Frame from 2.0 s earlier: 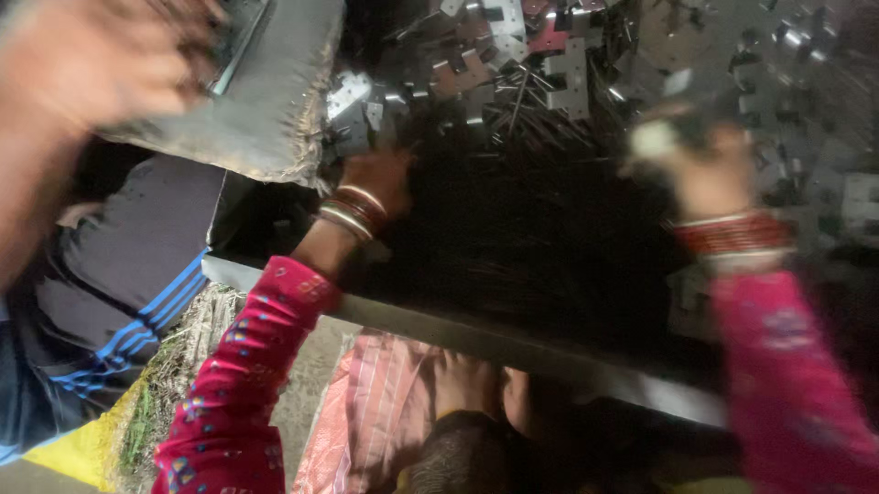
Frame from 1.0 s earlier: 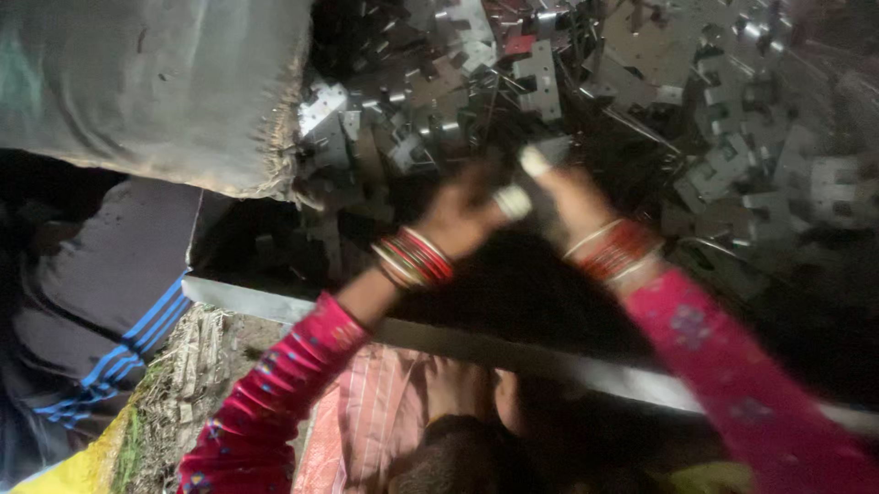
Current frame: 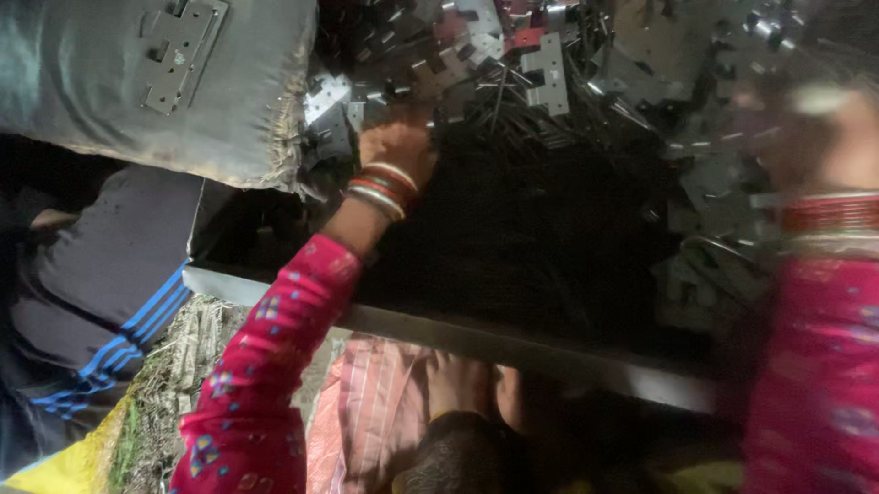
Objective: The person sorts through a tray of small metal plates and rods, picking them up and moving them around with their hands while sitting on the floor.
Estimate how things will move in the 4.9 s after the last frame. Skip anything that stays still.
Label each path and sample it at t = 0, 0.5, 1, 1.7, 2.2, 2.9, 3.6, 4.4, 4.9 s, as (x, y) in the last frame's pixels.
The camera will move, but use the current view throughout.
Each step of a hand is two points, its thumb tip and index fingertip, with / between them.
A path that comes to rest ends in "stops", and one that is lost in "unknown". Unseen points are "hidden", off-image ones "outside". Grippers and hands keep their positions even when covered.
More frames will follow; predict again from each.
notched metal hinge plate: hidden hidden (425, 144) (464, 112) (161, 24) (161, 24) hidden hidden hidden
notched metal hinge plate: hidden hidden hidden hidden hidden (459, 185) (488, 123) (175, 7) (167, 47)
left hand: (435, 158)/(411, 146) (429, 138)/(415, 135) (415, 126)/(414, 103) (437, 158)/(424, 126) (314, 113)/(285, 64) (460, 165)/(467, 131) (466, 146)/(475, 109) (158, 46)/(127, 5) (410, 156)/(405, 138)
right hand: (780, 95)/(735, 118) (555, 174)/(571, 155) (543, 176)/(554, 170) (564, 183)/(561, 169) (688, 179)/(729, 175) (717, 110)/(747, 113) (681, 119)/(666, 116) (661, 236)/(681, 221) (810, 148)/(798, 120)

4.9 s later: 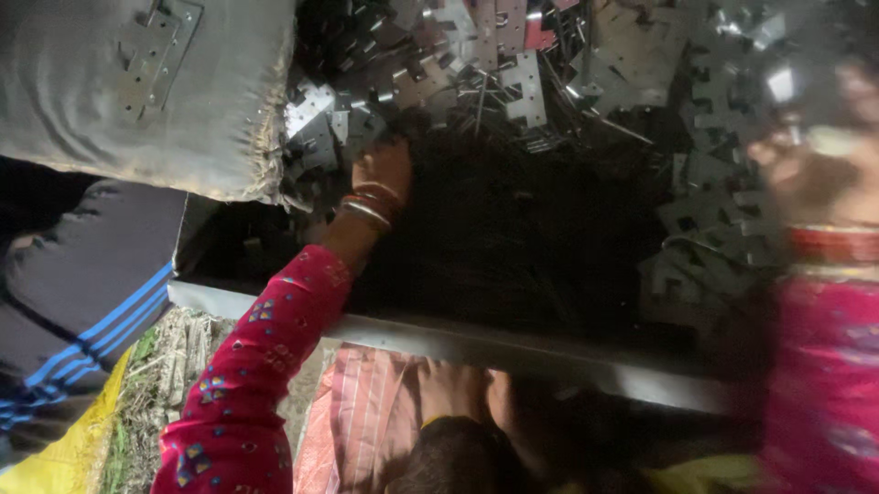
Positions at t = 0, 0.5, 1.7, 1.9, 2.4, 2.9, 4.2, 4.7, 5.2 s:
notched metal hinge plate: hidden hidden (500, 173) (506, 176) (90, 11) (109, 39) (109, 39) hidden hidden
notched metal hinge plate: hidden hidden hidden hidden hidden hidden (498, 165) (507, 176) (163, 14)
left hand: (399, 159)/(394, 141) (435, 194)/(418, 180) (507, 203)/(495, 191) (505, 203)/(495, 170) (113, 33)/(89, 24) (387, 151)/(385, 159) (501, 184)/(485, 149) (476, 212)/(480, 170) (200, 71)/(177, 11)
right hand: (793, 140)/(781, 112) (632, 136)/(657, 128) (559, 163)/(538, 167) (541, 194)/(542, 193) (663, 225)/(686, 217) (707, 175)/(725, 165) (557, 175)/(533, 169) (676, 171)/(709, 168) (693, 146)/(723, 144)

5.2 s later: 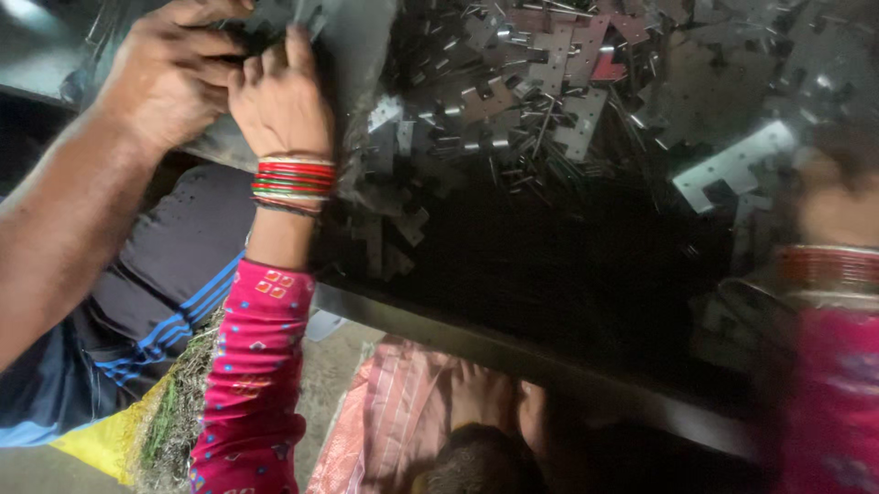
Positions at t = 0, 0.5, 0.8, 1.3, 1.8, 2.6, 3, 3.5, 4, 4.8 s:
notched metal hinge plate: (305, 19) (270, 59) stops
notched metal hinge plate: hidden hidden hidden (482, 177) (563, 159) (299, 10) hidden hidden hidden hidden
notched metal hinge plate: hidden hidden hidden hidden hidden hidden hidden hidden (534, 194) (505, 171)
left hand: (300, 69)/(291, 16) (448, 152)/(443, 154) (441, 162)/(440, 150) (472, 173)/(480, 154) (548, 176)/(552, 146) (298, 76)/(285, 23) (443, 136)/(443, 108) (410, 145)/(407, 145) (509, 190)/(527, 184) (487, 173)/(499, 159)
right hand: (761, 185)/(794, 186) (687, 260)/(692, 262) (621, 232)/(636, 224) (699, 180)/(702, 166) (646, 177)/(627, 172) (741, 212)/(781, 215) (714, 233)/(736, 225) (705, 210)/(709, 206) (706, 178)/(710, 173) (608, 240)/(626, 238)

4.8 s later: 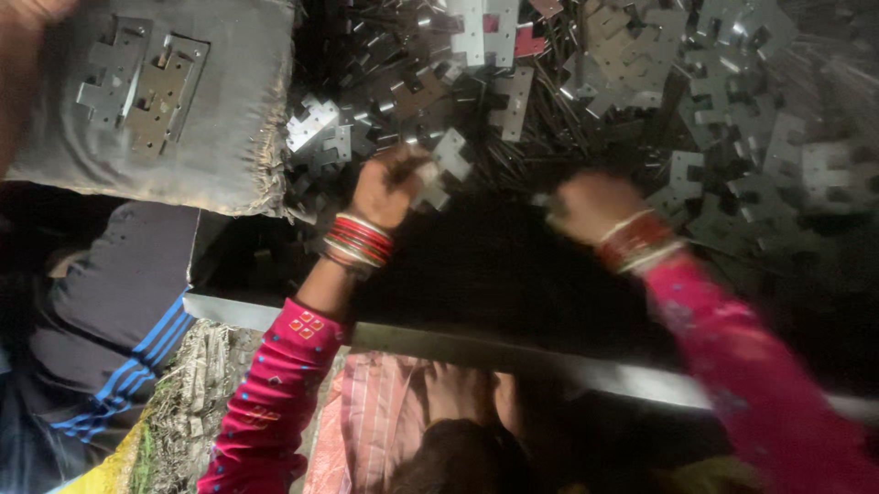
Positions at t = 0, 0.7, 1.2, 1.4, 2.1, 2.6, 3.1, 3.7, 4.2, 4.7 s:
notched metal hinge plate: (442, 169) (490, 192) (514, 191) (444, 112) (111, 48) (118, 73) (118, 73) (118, 73) hidden hidden
notched metal hinge plate: hidden hidden hidden hidden hidden hidden (446, 220) (444, 193) (487, 193) (139, 36)
left hand: (423, 173)/(432, 158) (493, 212)/(491, 181) (485, 219)/(494, 186) (392, 160)/(406, 138) (85, 30)/(67, 20) (346, 205)/(341, 202) (426, 192)/(459, 173) (439, 178)/(453, 186) (472, 221)/(475, 184) (152, 79)/(131, 47)
right hand: (556, 222)/(574, 217) (507, 195)/(499, 181) (651, 219)/(680, 210) (627, 212)/(656, 201) (566, 251)/(577, 242) (553, 219)/(566, 205) (540, 239)/(538, 224) (659, 126)/(637, 130) (547, 183)/(524, 179) (673, 248)/(701, 214)

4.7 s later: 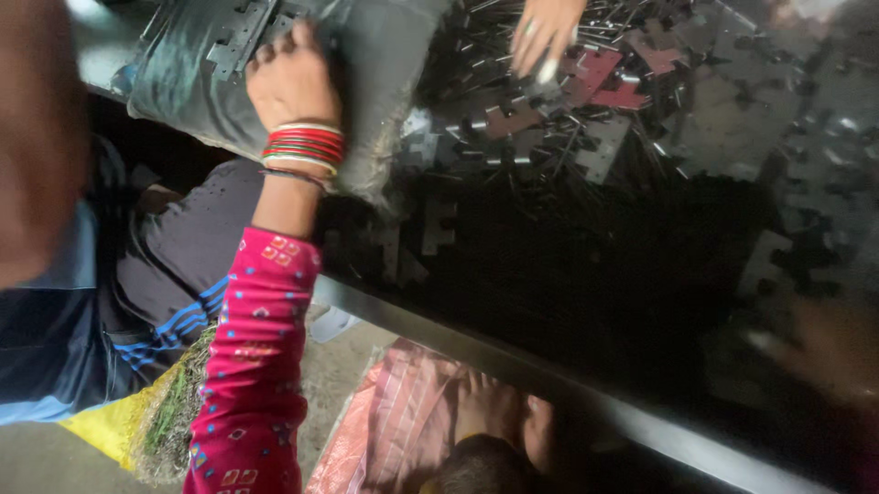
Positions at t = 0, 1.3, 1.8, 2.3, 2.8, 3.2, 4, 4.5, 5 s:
long U-shaped metal wire tool: hidden hidden hidden (767, 351) (592, 249) (622, 270) (694, 321) (548, 271) hidden
left hand: (306, 58)/(300, 27) (550, 314)/(552, 286) (581, 326)/(589, 297) (620, 332)/(653, 258) (542, 243)/(563, 198) (531, 210)/(537, 177) (660, 325)/(662, 265) (553, 287)/(537, 245) (621, 295)/(632, 239)
right hand: (740, 324)/(776, 297) outside outside (787, 386)/(835, 345) (618, 284)/(633, 254) (540, 211)/(546, 205) (736, 331)/(724, 293) (550, 251)/(533, 236) (640, 252)/(629, 228)

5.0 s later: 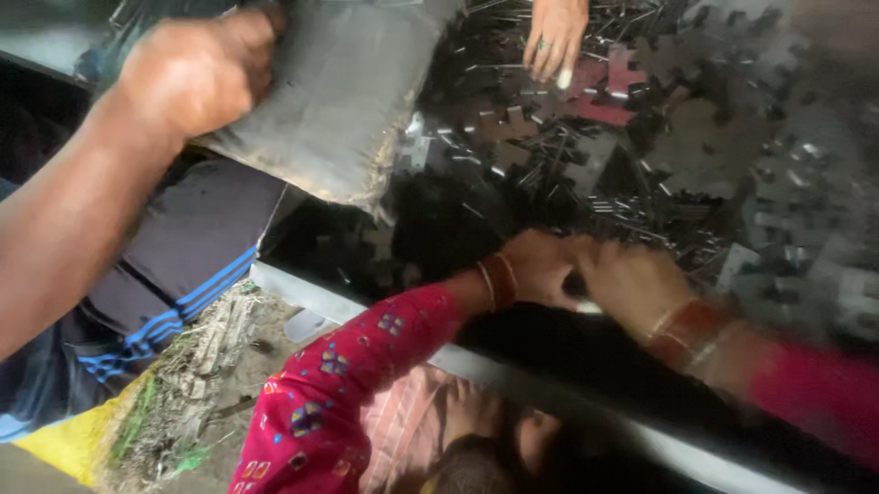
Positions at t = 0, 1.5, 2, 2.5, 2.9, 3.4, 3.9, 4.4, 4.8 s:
long U-shaped metal wire tool: hidden (558, 262) (664, 315) (473, 271) (468, 171) (458, 210) (497, 205) (543, 199) (400, 262)
left hand: (593, 308)/(603, 255) (455, 279)/(430, 246) (439, 271)/(420, 248) (411, 257)/(399, 234) (407, 257)/(396, 226) (406, 261)/(397, 235) (401, 269)/(394, 245) (393, 273)/(381, 248) (322, 286)/(300, 256)
right hand: (610, 267)/(600, 244) (602, 286)/(595, 244) (683, 382)/(677, 325) (530, 305)/(528, 276) (519, 225)/(529, 176) (519, 225)/(493, 186) (470, 193)/(459, 149) (613, 252)/(598, 185) (441, 258)/(432, 225)

